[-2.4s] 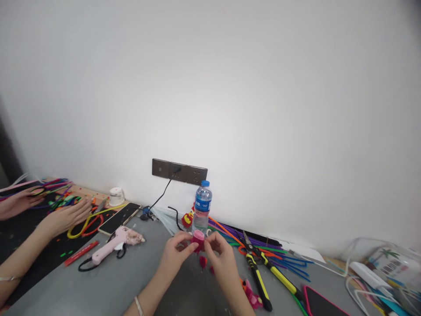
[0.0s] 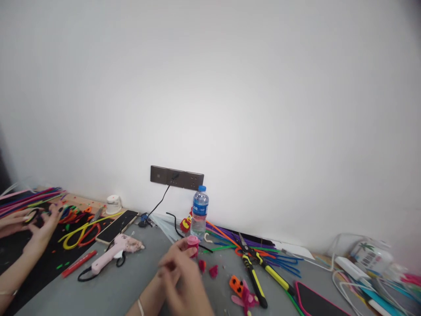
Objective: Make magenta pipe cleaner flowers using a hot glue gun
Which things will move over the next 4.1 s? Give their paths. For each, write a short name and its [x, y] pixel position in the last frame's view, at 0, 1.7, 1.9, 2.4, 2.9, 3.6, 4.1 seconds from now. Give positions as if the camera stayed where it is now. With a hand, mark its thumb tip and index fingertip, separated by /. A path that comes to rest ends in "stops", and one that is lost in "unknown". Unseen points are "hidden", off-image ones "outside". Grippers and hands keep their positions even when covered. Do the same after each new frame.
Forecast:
pale pink hot glue gun: [118, 246] [214, 243] [230, 247] [223, 258] [223, 261] stops
right hand: [166, 271]/[159, 268] [207, 263]/[193, 261] [228, 257]/[210, 250] [221, 272]/[204, 272] [220, 275]/[206, 277] [218, 276]/[210, 287] [217, 276]/[211, 289]

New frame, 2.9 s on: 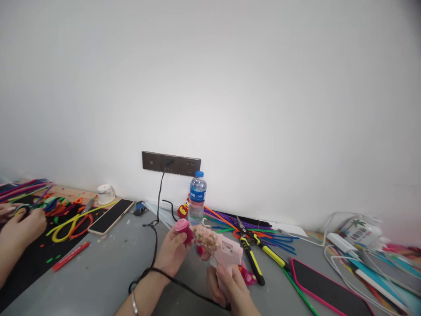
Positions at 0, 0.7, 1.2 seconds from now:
right hand: [219, 264]/[204, 265] [218, 265]/[209, 274] [216, 266]/[210, 276]

